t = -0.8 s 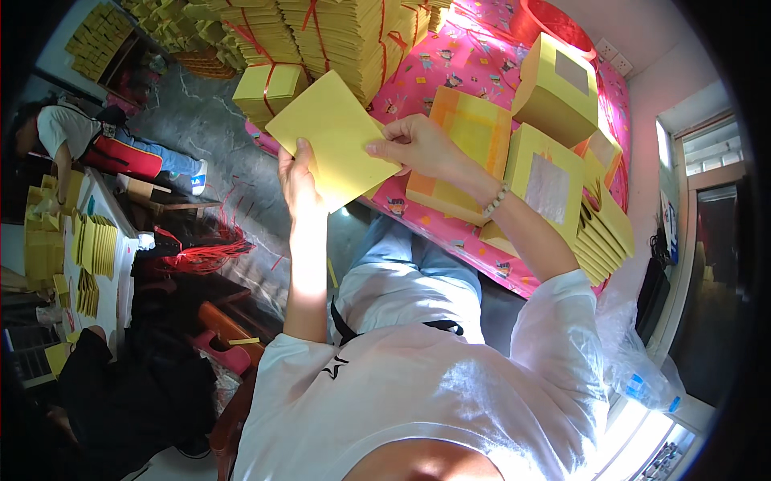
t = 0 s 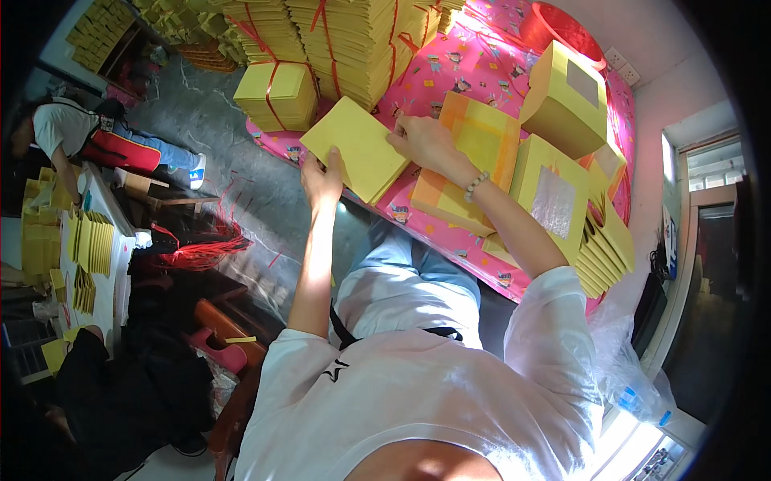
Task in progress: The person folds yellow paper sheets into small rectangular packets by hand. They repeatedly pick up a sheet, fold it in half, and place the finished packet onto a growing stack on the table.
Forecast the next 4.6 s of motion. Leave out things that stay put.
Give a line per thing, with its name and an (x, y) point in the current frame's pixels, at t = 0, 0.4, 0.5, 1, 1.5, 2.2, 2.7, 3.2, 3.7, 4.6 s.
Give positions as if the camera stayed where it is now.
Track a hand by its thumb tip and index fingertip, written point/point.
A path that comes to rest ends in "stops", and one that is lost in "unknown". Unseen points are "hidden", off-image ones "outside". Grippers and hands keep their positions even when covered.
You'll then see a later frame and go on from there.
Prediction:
left hand: (334, 149)/(327, 145) (337, 150)/(296, 138) (337, 152)/(302, 134) (377, 164)/(370, 141) (427, 195)/(433, 174) (428, 197)/(433, 175) (449, 176)/(458, 164) (457, 171)/(464, 153) (461, 165)/(437, 117) (468, 146)/(466, 121)
right hand: (389, 137)/(404, 138) (403, 141)/(417, 134) (428, 163)/(442, 151) (476, 221)/(485, 205) (481, 203)/(486, 202) (480, 200)/(485, 201) (495, 183)/(503, 168) (499, 174)/(511, 126) (480, 180)/(493, 136) (484, 149)/(488, 131)

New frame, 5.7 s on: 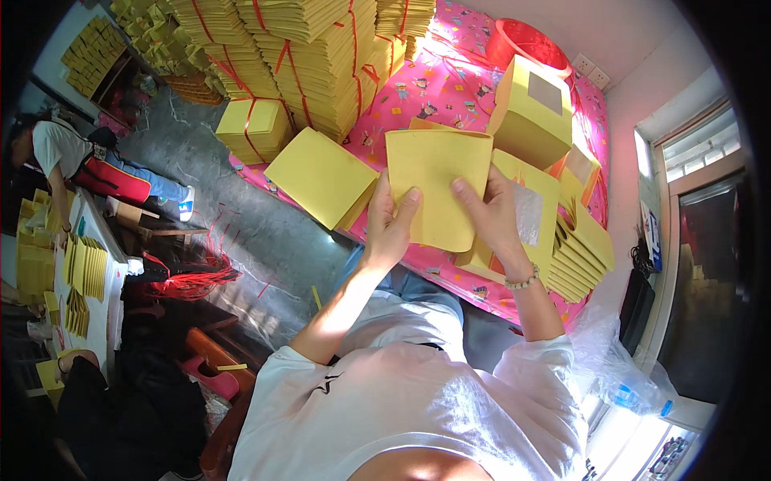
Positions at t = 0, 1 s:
yellow paper sheet with orange and gold print: (437, 186) (391, 197)
left hand: (416, 191)/(414, 167) (373, 200)/(369, 175)
right hand: (453, 179)/(452, 164) (420, 202)/(417, 202)

